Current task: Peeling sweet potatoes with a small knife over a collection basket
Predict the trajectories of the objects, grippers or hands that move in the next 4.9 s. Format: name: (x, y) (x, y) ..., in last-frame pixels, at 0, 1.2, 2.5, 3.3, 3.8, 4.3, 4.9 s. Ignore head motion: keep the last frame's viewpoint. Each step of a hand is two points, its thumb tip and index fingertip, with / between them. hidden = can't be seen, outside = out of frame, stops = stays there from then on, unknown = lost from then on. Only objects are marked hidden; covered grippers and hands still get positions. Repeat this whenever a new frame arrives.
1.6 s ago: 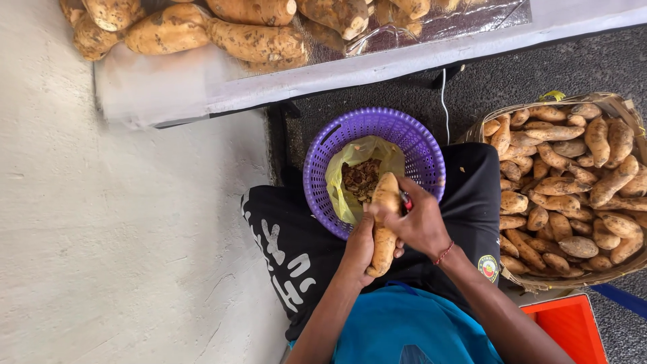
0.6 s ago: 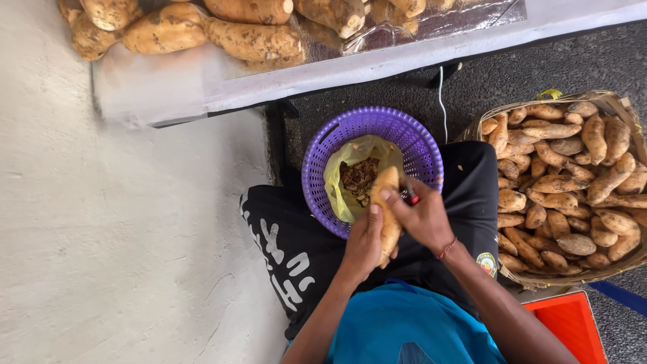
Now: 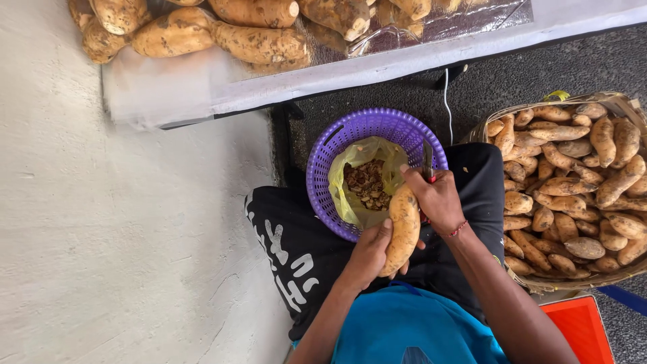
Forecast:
long tan sweet potato: (402, 229) (394, 208) (404, 199) (410, 198) (407, 217) (400, 201) (412, 197)
small red-handled knife: (430, 179) (425, 176) (434, 171) (448, 168) (437, 179) (426, 184) (443, 175)
left hand: (396, 215)/(418, 229) (371, 208)/(391, 229) (399, 211)/(392, 188) (412, 223)/(399, 187) (399, 206)/(423, 222) (425, 219)/(403, 210) (422, 224)/(400, 199)
right hand: (406, 165)/(408, 186) (405, 162)/(408, 182) (413, 166)/(421, 177) (427, 162)/(431, 173) (411, 168)/(413, 178) (399, 179)/(407, 179) (412, 165)/(418, 173)

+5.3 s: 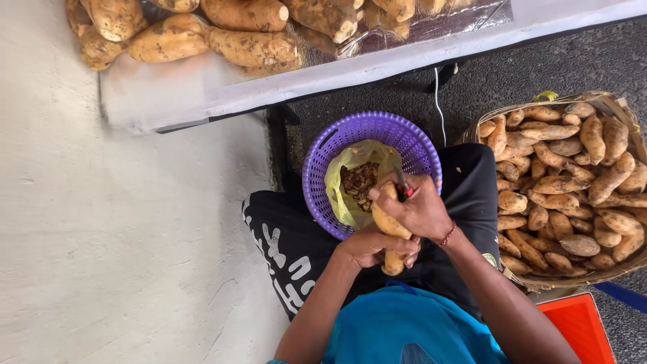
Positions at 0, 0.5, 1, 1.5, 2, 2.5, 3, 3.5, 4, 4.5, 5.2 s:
long tan sweet potato: (390, 224) (397, 192) (412, 195) (389, 187) (350, 207) (360, 189) (379, 211) (395, 219) (382, 221) (371, 214) (396, 223)
small red-handled knife: (407, 190) (425, 178) (450, 165) (451, 190) (403, 230) (409, 220) (408, 206) (425, 176) (418, 189) (409, 199) (430, 185)
left hand: (416, 251)/(413, 241) (406, 220)/(388, 200) (406, 221)/(408, 218) (355, 186)/(359, 184) (322, 166)/(331, 178) (380, 181)/(361, 174) (362, 191)/(387, 217) (376, 200)/(410, 236) (368, 211)/(398, 237) (357, 204)/(391, 228) (375, 213)/(398, 240)
right hand: (374, 192)/(377, 192) (400, 164)/(406, 171) (423, 151)/(422, 162) (418, 161)/(414, 177) (372, 216)/(366, 225) (374, 219)/(382, 200) (374, 206)/(380, 188) (406, 158)/(404, 180) (384, 179)/(388, 185) (377, 197)/(378, 189) (409, 169)/(404, 193)

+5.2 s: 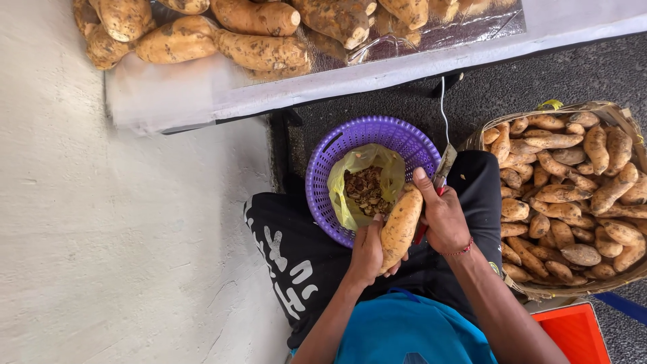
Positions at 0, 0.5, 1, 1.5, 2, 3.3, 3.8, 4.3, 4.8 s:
long tan sweet potato: (401, 226) (400, 221) (397, 220) (384, 225) (378, 251) (382, 278) (386, 291) (377, 289) (382, 291)
small red-handled knife: (437, 190) (433, 190) (429, 194) (414, 208) (437, 200) (414, 224) (423, 232) (436, 230) (420, 242)
left hand: (380, 216)/(403, 244) (376, 211)/(395, 246) (396, 239)/(392, 217) (387, 234)/(374, 222) (388, 217)/(390, 213) (409, 245)/(407, 245) (413, 262)/(411, 264) (406, 264)/(402, 264) (413, 268)/(406, 263)
right hand: (416, 173)/(410, 196) (407, 161)/(406, 191) (403, 183)/(396, 186) (382, 206)/(386, 191) (412, 186)/(409, 209) (402, 225)/(406, 221) (410, 233)/(418, 235) (426, 233)/(428, 233) (409, 245)/(415, 245)

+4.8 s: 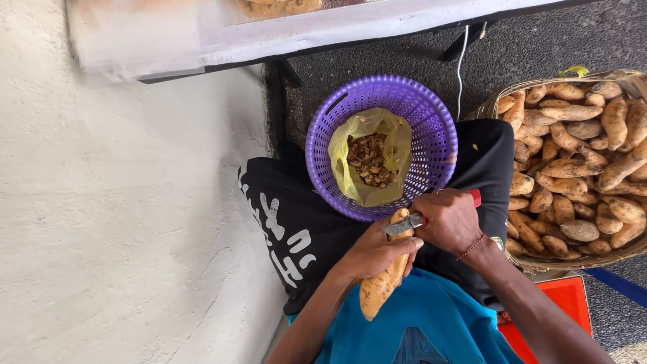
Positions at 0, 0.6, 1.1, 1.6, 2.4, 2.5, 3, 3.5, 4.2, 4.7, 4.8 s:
long tan sweet potato: (387, 266) (388, 270) (384, 266) (385, 261) (388, 264) (386, 263) (385, 262) (388, 265) (388, 268) (367, 200) (363, 195)
small red-handled knife: (429, 216) (430, 220) (479, 195) (433, 223) (460, 204) (454, 211) (432, 230) (436, 224) (458, 215) (443, 208) (438, 207)
left hand: (422, 243)/(414, 238) (421, 251)/(415, 237) (416, 263)/(406, 251) (416, 250)/(411, 235) (416, 264)/(414, 246) (414, 257)/(413, 241) (413, 251)/(408, 235) (418, 260)/(410, 242) (418, 268)/(415, 247) (393, 197)/(379, 188) (390, 190)/(373, 182)
right hand: (416, 219)/(423, 219) (414, 216)/(425, 222) (465, 207)/(472, 209) (419, 223)/(426, 226) (448, 207)/(455, 209) (440, 212)/(445, 213) (419, 225)/(428, 231) (419, 219)/(429, 228) (442, 214)/(451, 217) (424, 203)/(434, 221) (418, 204)/(422, 222)

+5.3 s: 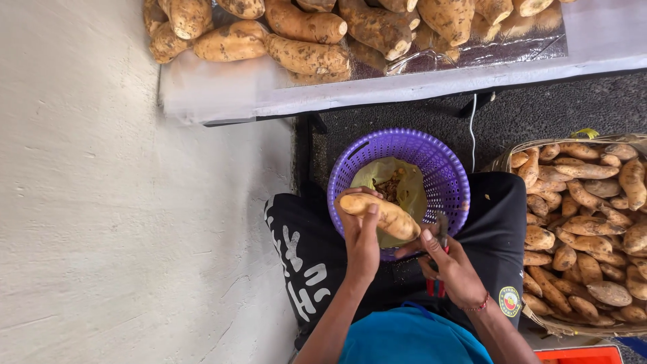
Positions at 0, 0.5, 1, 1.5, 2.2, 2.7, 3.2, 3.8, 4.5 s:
long tan sweet potato: (382, 215) (427, 241) (404, 251) (407, 244) (406, 254) (398, 262) (405, 261) (406, 270) (409, 269)
small red-handled knife: (442, 251) (496, 239) (474, 233) (447, 243) (445, 251) (465, 254) (443, 261) (463, 251) (443, 266)
left hand: (376, 208)/(366, 194) (400, 246)/(420, 217) (425, 255)/(421, 233) (425, 251)/(407, 238) (419, 260)/(401, 250) (421, 269)/(406, 267) (431, 277)/(419, 267) (427, 282)/(414, 277) (427, 281)/(411, 274)
right hand: (423, 232)/(407, 232) (461, 236)/(458, 198) (441, 217)/(455, 239) (435, 244)/(441, 242) (434, 247)/(438, 249) (456, 253)/(455, 252) (429, 257)/(437, 260) (448, 251)/(450, 250) (433, 254)/(441, 264)

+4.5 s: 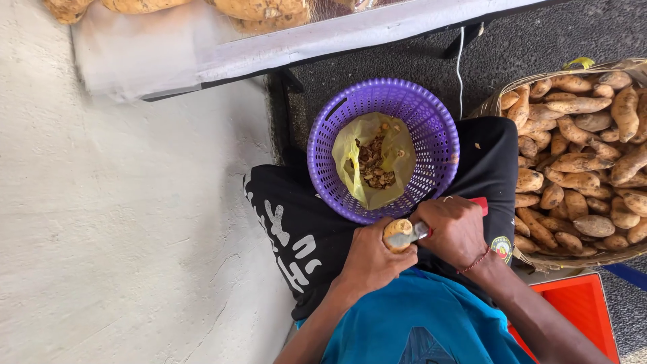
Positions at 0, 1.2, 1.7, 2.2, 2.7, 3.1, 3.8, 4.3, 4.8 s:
long tan sweet potato: (396, 238) (404, 256) (390, 233) (393, 230) (401, 253) (397, 233) (394, 249) (379, 221) (377, 216)
small red-handled knife: (433, 227) (453, 208) (450, 211) (432, 228) (460, 201) (436, 232) (463, 206) (440, 230) (438, 238)
left hand: (416, 248)/(399, 243) (423, 264)/(409, 256) (413, 245)/(403, 231) (415, 246)/(404, 233) (419, 263)/(403, 256) (413, 248)/(400, 237) (408, 255)/(399, 244) (372, 200)/(383, 197) (335, 191)/(357, 165)
right hand: (421, 217)/(430, 226) (441, 211)/(451, 215) (437, 210)/(442, 213) (419, 221)/(427, 228) (448, 205)/(455, 206) (421, 232)/(428, 233) (451, 209)/(462, 216) (408, 226)/(403, 226) (406, 247)/(391, 229)

